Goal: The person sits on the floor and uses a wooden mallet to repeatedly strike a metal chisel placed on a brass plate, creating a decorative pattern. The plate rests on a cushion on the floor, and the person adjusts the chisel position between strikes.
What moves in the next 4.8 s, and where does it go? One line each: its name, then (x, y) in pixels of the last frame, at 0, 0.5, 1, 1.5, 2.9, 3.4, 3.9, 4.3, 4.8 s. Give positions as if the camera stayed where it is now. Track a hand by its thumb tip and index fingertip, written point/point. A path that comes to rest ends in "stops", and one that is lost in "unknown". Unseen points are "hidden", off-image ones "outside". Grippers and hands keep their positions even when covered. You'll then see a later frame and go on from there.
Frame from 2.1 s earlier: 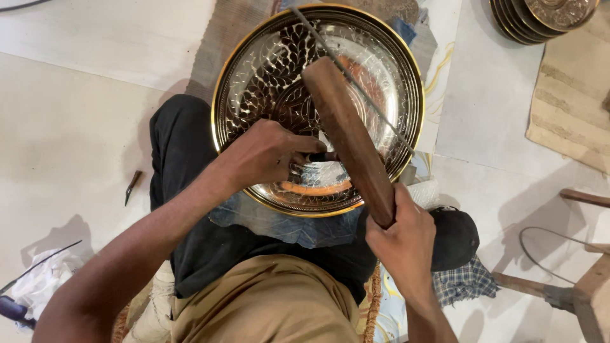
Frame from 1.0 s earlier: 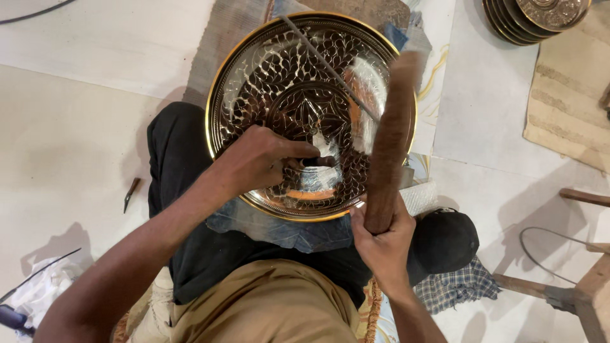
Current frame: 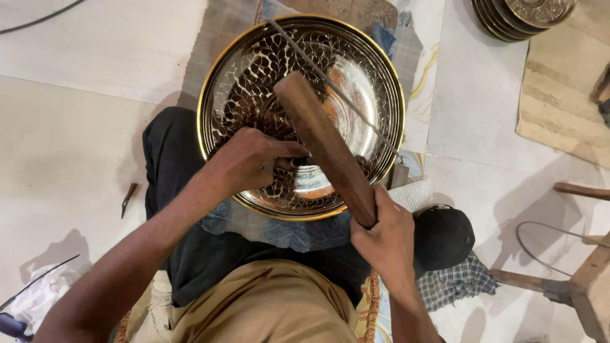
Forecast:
wooden mallet stick: (327, 150) (343, 144) (365, 142) (366, 140) (360, 162) (341, 146) (356, 135) (321, 154) (367, 168)
dark metal chisel: (301, 161) (305, 159) (305, 158) (304, 155) (316, 172) (315, 171) (316, 167) (306, 171) (298, 156)
left hand: (265, 165)/(305, 151) (265, 159)/(305, 151) (266, 158)/(304, 146) (266, 158)/(305, 146) (289, 173)/(315, 163) (284, 177)/(314, 163) (286, 176)/(317, 156) (284, 174)/(316, 160) (296, 175)/(308, 156)
right hand: (351, 212)/(364, 190) (348, 206)/(358, 191) (352, 202)/(366, 179) (349, 198)/(359, 184) (356, 218)/(375, 207) (376, 214)/(385, 194) (360, 204)/(373, 186) (371, 207)/(380, 178) (342, 230)/(353, 216)

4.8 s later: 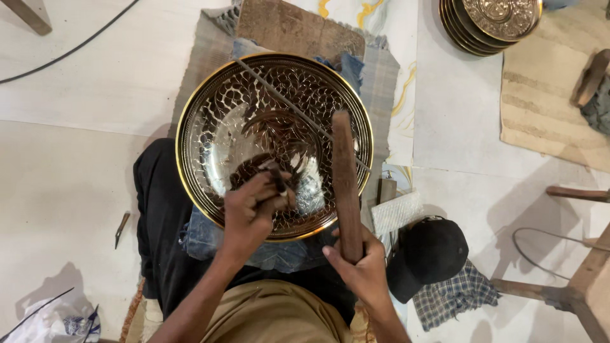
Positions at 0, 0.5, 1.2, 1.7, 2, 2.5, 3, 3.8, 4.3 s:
wooden mallet stick: (347, 186) (325, 182) (302, 139) (289, 183) (287, 175) (294, 153) (326, 136) (287, 184) (314, 138)
dark metal chisel: (277, 179) (292, 203) (288, 204) (286, 211) (287, 210) (290, 208) (290, 207) (287, 213) (298, 211)
left hand: (277, 197)/(287, 179) (272, 221)/(287, 196) (268, 230)/(282, 195) (268, 227)/(283, 198) (267, 231)/(282, 199) (266, 231)/(284, 201) (269, 228)/(285, 196) (269, 231)/(283, 201) (277, 227)/(296, 200)
right hand: (326, 248)/(336, 233) (336, 246)/(349, 223) (351, 221)/(355, 199) (354, 225)/(354, 195) (352, 226)/(351, 191) (357, 227)/(358, 209) (342, 216)/(345, 196) (351, 228)/(354, 202) (346, 214)/(348, 190)

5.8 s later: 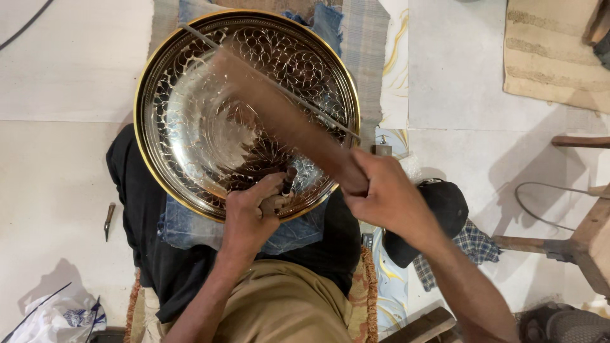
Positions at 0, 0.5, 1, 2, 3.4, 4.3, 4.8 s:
wooden mallet stick: (291, 122) (280, 161) (284, 153) (441, 102) (379, 162) (274, 137) (254, 160)
dark metal chisel: (288, 182) (287, 190) (288, 188) (128, 165) (263, 166) (265, 185) (264, 188)
left hand: (267, 202)/(280, 172) (269, 201)/(282, 175) (266, 213)/(285, 176) (163, 168)/(150, 159) (254, 185)/(264, 156) (253, 208)/(257, 177) (256, 206)/(258, 178)
right hand: (346, 191)/(350, 169) (356, 201)/(352, 170) (351, 203)/(347, 166) (365, 159)/(382, 147) (330, 215)/(345, 206) (324, 198)/(331, 172) (342, 204)/(337, 173)

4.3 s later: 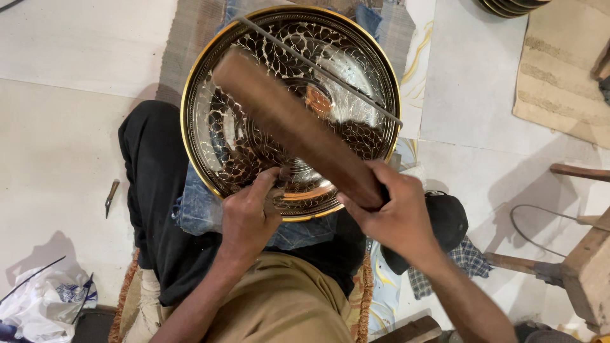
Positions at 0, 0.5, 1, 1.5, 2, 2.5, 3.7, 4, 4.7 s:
wooden mallet stick: (300, 131) (278, 152) (280, 145) (285, 143) (299, 143) (288, 159) (289, 159) (332, 111) (330, 119)
right hand: (343, 199)/(353, 174) (361, 207)/(359, 176) (359, 205)/(358, 171) (355, 205)/(353, 177) (360, 212)/(360, 183) (354, 209)/(360, 185) (353, 210)/(359, 187) (351, 200)/(359, 178) (338, 203)/(350, 181)

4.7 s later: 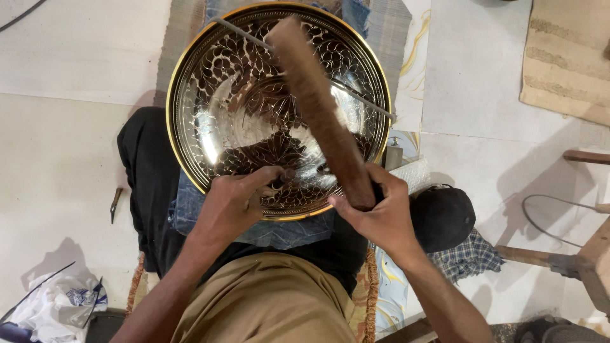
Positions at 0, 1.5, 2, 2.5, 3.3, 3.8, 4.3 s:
wooden mallet stick: (322, 114) (284, 157) (291, 152) (309, 144) (326, 160) (310, 176) (343, 153)
left hand: (257, 194)/(280, 167) (253, 200)/(278, 167) (251, 201)/(280, 170) (250, 200)/(281, 171) (245, 196)/(285, 176) stops
right hand: (333, 199)/(345, 176) (343, 211)/(345, 182) (338, 211)/(341, 183) (339, 217)/(344, 194) (338, 222)/(347, 199) (342, 229)/(347, 207) (342, 219)/(352, 199)

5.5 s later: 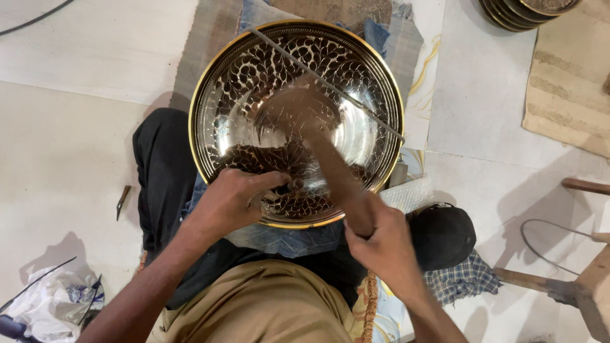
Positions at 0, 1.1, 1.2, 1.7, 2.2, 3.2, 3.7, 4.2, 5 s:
wooden mallet stick: (333, 167) (338, 160) (309, 172) (340, 163) (340, 176) (315, 180) (338, 180) (332, 189) (346, 196)
left hand: (256, 198)/(287, 177) (255, 201)/(286, 174) (255, 196)/(285, 173) (254, 200)/(287, 175) (261, 194)/(302, 179) (251, 192)/(293, 177) (253, 193)/(292, 177) (252, 193)/(293, 179) (255, 193)/(295, 181)
right hand: (347, 222)/(353, 205) (344, 226)/(351, 208) (346, 231)/(351, 211) (344, 226)/(354, 212) (320, 238)/(334, 234) (341, 230)/(353, 214) (341, 234)/(352, 222) (340, 239)/(354, 225) (339, 242)/(352, 231)

